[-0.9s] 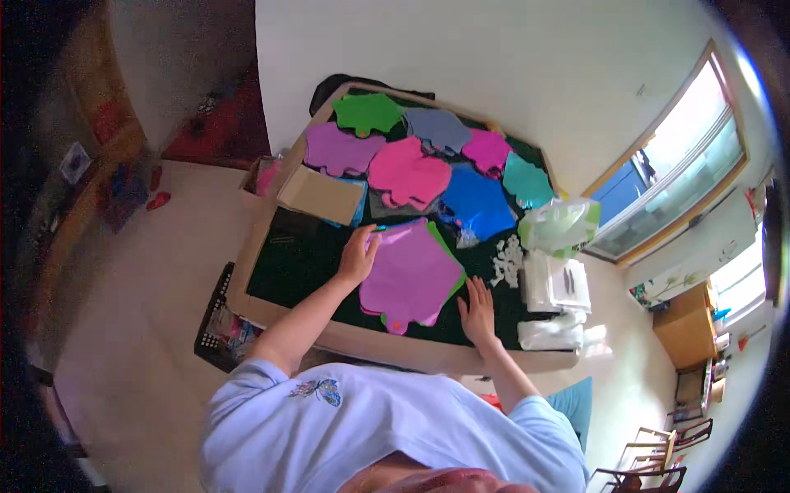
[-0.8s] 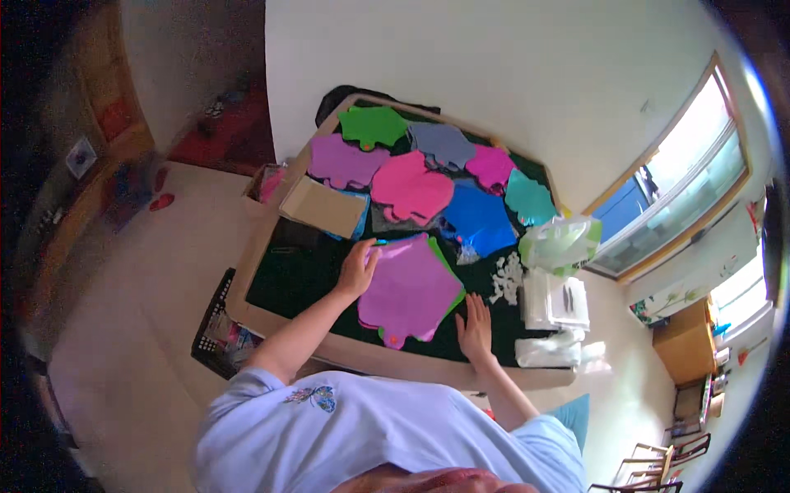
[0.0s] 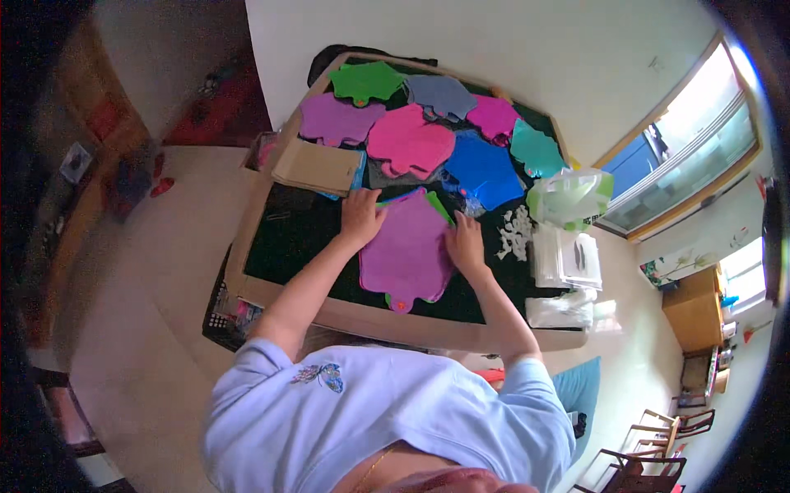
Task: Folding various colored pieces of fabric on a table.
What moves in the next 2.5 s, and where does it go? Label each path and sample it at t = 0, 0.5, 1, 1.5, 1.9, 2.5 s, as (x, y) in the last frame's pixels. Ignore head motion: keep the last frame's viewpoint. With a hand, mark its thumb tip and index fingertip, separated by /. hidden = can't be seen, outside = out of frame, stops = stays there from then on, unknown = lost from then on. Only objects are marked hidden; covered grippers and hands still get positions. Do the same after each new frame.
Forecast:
left hand: (383, 210)/(378, 194) (393, 218)/(392, 198) (388, 303)/(395, 288) (393, 297)/(401, 285) (381, 231)/(377, 202) (394, 206)/(388, 193)
right hand: (449, 229)/(455, 211) (435, 217)/(436, 197) (450, 281)/(449, 275) (445, 220)/(448, 211) (440, 217)/(446, 208) (427, 207)/(431, 200)

